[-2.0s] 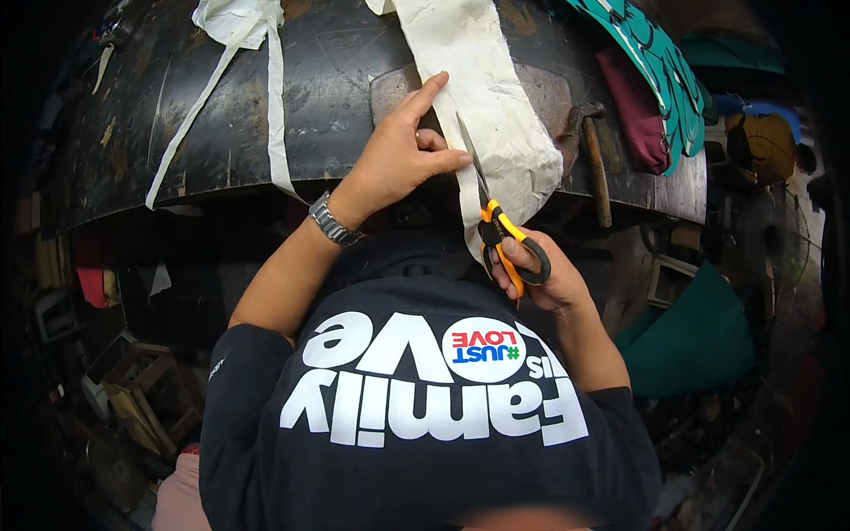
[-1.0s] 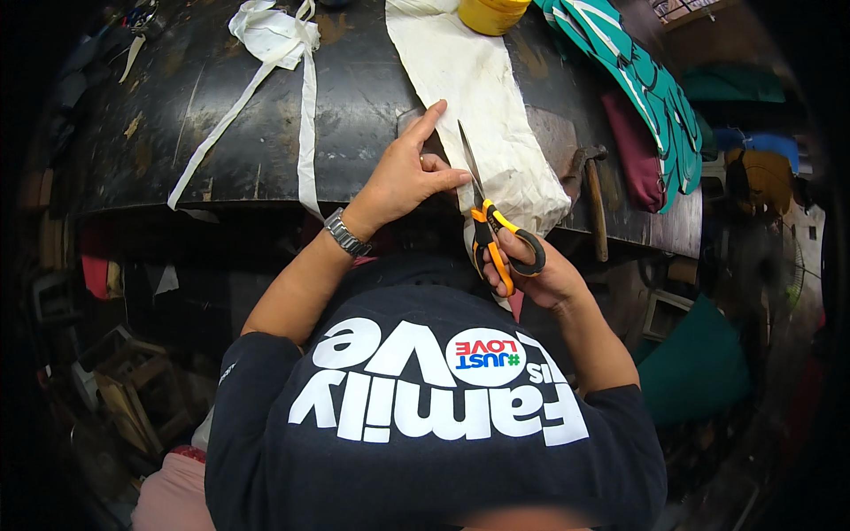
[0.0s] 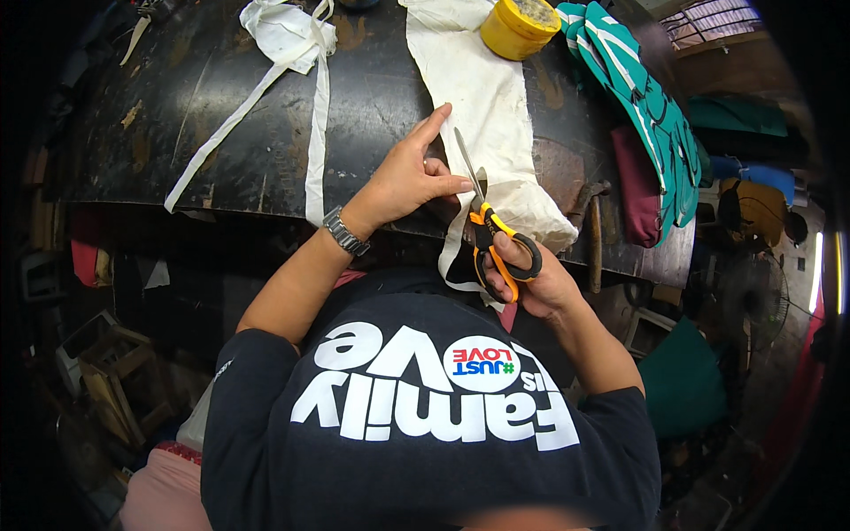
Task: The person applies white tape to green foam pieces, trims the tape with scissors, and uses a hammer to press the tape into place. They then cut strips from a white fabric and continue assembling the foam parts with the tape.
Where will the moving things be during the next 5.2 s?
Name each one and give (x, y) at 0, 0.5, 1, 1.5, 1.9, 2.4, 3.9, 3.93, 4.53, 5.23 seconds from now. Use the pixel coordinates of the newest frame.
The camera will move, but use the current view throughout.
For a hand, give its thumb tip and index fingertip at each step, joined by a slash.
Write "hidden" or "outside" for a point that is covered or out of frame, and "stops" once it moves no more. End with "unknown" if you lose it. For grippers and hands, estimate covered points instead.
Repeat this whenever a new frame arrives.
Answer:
orange and black scissors: (482, 212) (480, 186) (480, 186) (472, 156) (475, 154) (474, 160) (462, 133) (461, 132) (462, 133) (457, 123)
long white fabric strip: (454, 236) (446, 218) (446, 214) (441, 197) (442, 197) (441, 198) (454, 194) (457, 193) (468, 196) (464, 189)
left hand: (467, 187)/(447, 113) (460, 148)/(444, 92) (455, 125)/(435, 76) (453, 128)/(435, 75) (454, 131)/(437, 71) (456, 134)/(434, 73) (443, 110)/(429, 62) (443, 111)/(427, 62) (435, 84)/(418, 49) (429, 71)/(409, 39)
right hand: (499, 230)/(487, 261) (497, 197)/(482, 233) (492, 198)/(483, 230) (483, 162)/(475, 202) (490, 164)/(473, 206) (487, 170)/(471, 207) (478, 140)/(469, 181) (477, 137)/(467, 179) (476, 139)/(469, 170) (470, 125)/(466, 158)

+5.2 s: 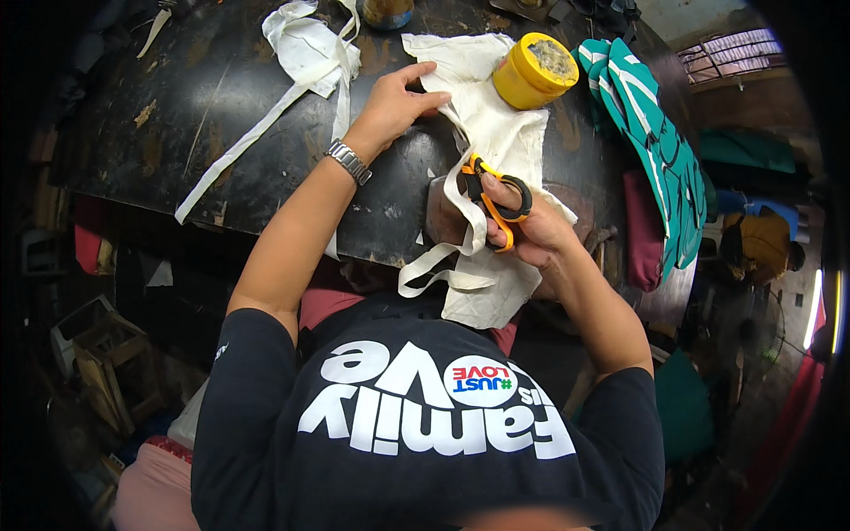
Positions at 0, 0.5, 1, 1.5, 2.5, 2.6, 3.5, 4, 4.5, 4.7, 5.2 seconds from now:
orange and black scissors: (475, 166) (471, 140) (472, 140) (471, 141) (456, 105) (452, 99) (446, 96) (444, 95) (446, 89) (487, 93) (518, 292)
large white fabric piece: (507, 146) (506, 129) (502, 126) (500, 125) (495, 194) (495, 197) (494, 192) (489, 193) (479, 192) (490, 178) (490, 178)
long white fabric strip: (474, 226) (471, 213) (468, 209) (472, 207) (453, 176) (446, 179) (446, 173) (444, 170) (442, 161) (426, 188) (468, 291)
left hand: (450, 104)/(433, 67) (448, 109)/(426, 59) (439, 93)/(425, 57) (439, 94)/(417, 53) (437, 94)/(409, 48) (437, 93)/(409, 47) (417, 70)/(398, 37) (418, 73)/(393, 35) (424, 75)/(403, 35) (426, 61)/(405, 8) (458, 262)/(477, 220)
right hand: (489, 171)/(481, 200) (487, 142)/(474, 171) (485, 140)/(470, 169) (480, 142)/(471, 168) (465, 102)/(460, 132) (460, 98)/(457, 130) (455, 94)/(457, 129) (450, 98)/(453, 126) (451, 95)/(454, 120) (515, 111)/(491, 128) (548, 337)/(510, 309)

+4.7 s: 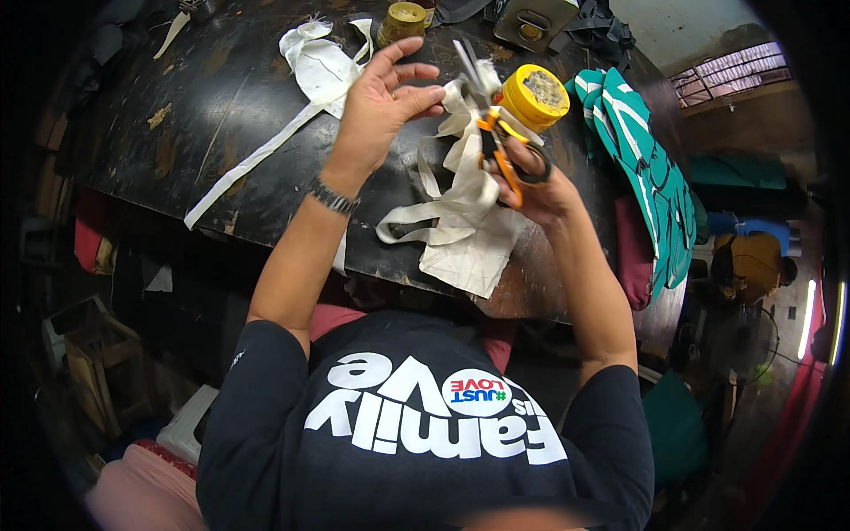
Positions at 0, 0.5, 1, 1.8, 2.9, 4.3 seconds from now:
orange and black scissors: (489, 122) (515, 312) (513, 361) (497, 361) (589, 210) (587, 191)
long white fabric strip: (432, 210) (469, 304) (449, 291) (445, 286) (262, 309) (352, 288)
left hand: (437, 91)/(420, 39) (461, 278)/(479, 239) (451, 348)/(480, 347) (458, 323)/(453, 318) unknown
right hand: (515, 140)/(492, 155) (542, 350)/(505, 327) (520, 392)/(510, 378) (501, 396)/(510, 377) (595, 227)/(608, 230) (654, 203)/(655, 198)

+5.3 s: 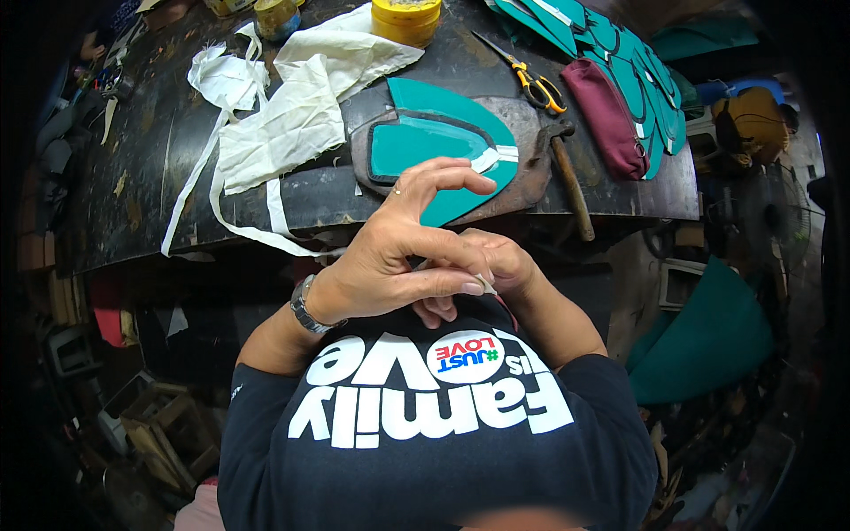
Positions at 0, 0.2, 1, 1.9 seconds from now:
large white fabric piece: (303, 104) (303, 104) (285, 94) (286, 109)
long white fabric strip: (286, 244) (452, 265) (618, 216) (420, 125)
green foam piece: (445, 139) (445, 139) (445, 139) (422, 163)
left hand: (468, 291)/(480, 273) (459, 254)/(477, 218) (318, 139)/(318, 119) (417, 177)/(413, 148)
right hand: (463, 262)/(431, 279) (555, 238)/(531, 247) (795, 270)/(791, 274) (421, 119)/(429, 123)

